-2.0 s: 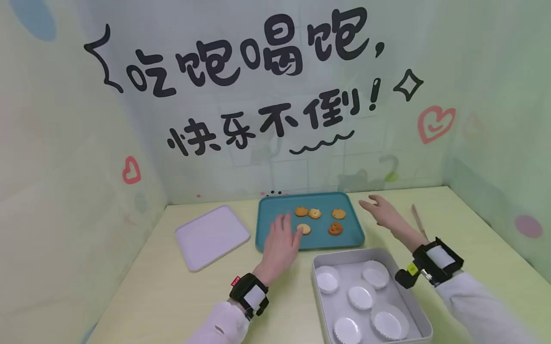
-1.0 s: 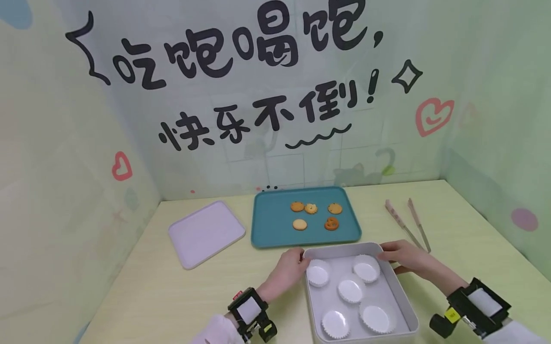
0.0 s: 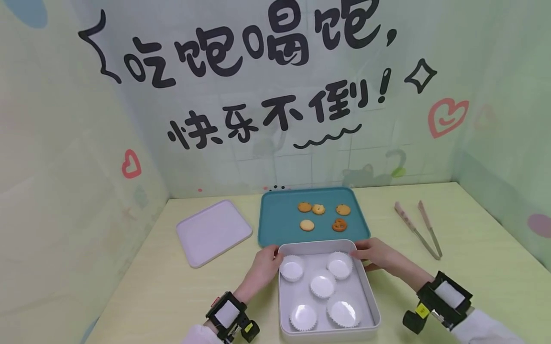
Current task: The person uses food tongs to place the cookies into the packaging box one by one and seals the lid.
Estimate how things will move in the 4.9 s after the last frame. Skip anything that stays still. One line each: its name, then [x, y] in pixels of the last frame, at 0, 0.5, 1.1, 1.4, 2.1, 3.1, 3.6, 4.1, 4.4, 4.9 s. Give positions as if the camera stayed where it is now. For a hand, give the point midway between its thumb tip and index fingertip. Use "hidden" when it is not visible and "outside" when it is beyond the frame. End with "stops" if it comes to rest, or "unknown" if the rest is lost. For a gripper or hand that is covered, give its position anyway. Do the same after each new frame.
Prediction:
pink food tongs: [423, 228] [423, 228] [419, 221] [409, 215] [356, 223] [351, 222] [339, 216] [309, 250] [302, 252] [299, 255]
dark brown nut cookie: [339, 226] [339, 226] [339, 226] [339, 226] [339, 226] [339, 222] [326, 216] [296, 257] [292, 259] [290, 264]
right hand: [341, 249] [386, 217] [407, 217] [395, 208] [358, 228] [357, 228] [347, 225] [319, 254] [313, 256] [313, 259]

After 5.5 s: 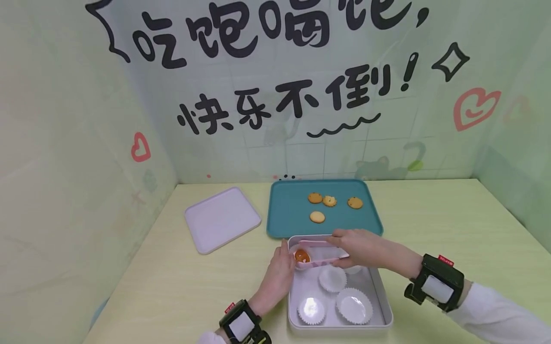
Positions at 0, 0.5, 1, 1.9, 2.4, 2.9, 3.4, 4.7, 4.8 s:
pink food tongs: [320, 254] [342, 216] [336, 213] [334, 212] [358, 217] [371, 248] [365, 254] [370, 199] [369, 200]
plain pale cookie: [318, 217] [318, 217] [318, 217] [317, 216] [334, 218] [350, 254] [350, 259] stops
right hand: [325, 251] [344, 223] [340, 215] [337, 214] [362, 221] [372, 249] [370, 253] [373, 203] [372, 204]

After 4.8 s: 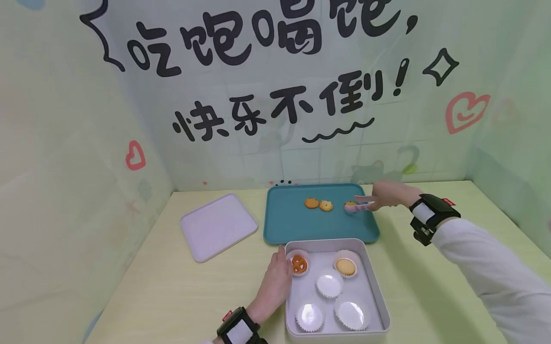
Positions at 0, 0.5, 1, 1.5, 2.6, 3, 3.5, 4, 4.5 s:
pink food tongs: [364, 204] [364, 203] [360, 201] [353, 262] [351, 207] [343, 205] stops
chocolate chip cookie: [350, 205] [351, 204] [344, 202] [332, 265] [332, 287] stops
right hand: [367, 207] [368, 204] [367, 208] [360, 261] [355, 213] [347, 207] [342, 205] stops

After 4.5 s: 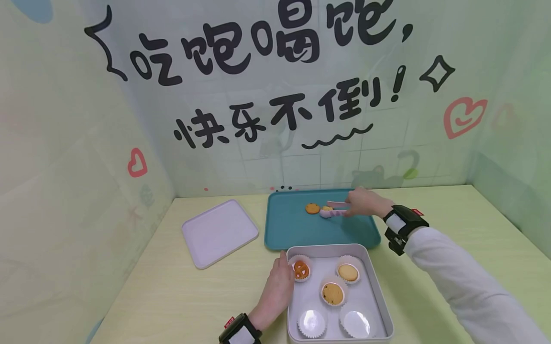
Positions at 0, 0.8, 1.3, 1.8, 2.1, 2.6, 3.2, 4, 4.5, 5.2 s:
pink food tongs: [338, 208] [337, 231] [338, 281] [329, 307] [326, 312] [333, 271] [330, 211] [324, 207] stops
yellow swirl cookie: [327, 210] [316, 232] [314, 287] [312, 315] [309, 320] stops
right hand: [342, 212] [341, 234] [342, 278] [336, 301] [331, 304] [337, 268] [335, 217] [328, 211] stops

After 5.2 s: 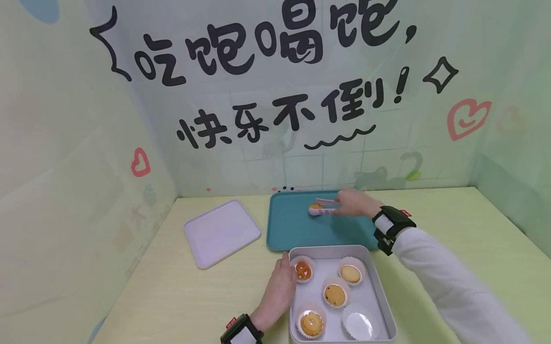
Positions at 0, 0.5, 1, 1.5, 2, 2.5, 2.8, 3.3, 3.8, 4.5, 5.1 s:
pink food tongs: [327, 206] [338, 214] [358, 254] [383, 300] [380, 313] [380, 297] [392, 232] [409, 215] [402, 217] [400, 220] [407, 229]
golden brown chip cookie: [315, 207] [322, 215] [336, 256] [357, 304] [362, 320] [359, 324] stops
right hand: [331, 211] [340, 217] [364, 254] [386, 296] [385, 307] [383, 292] [391, 238] [397, 212] [392, 212] [391, 217] [365, 246]

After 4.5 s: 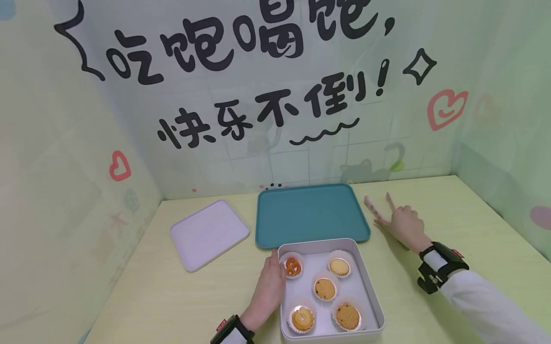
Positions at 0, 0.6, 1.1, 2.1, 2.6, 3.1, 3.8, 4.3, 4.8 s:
pink food tongs: [385, 212] [395, 219] stops
lavender box lid: [209, 235] [209, 235] [209, 235] [209, 234] [209, 233] [207, 224] [286, 213] [314, 227] [323, 229]
right hand: [376, 210] [352, 240] [349, 259] [349, 258] [350, 260] [350, 259] [349, 259] [352, 239] [353, 227]

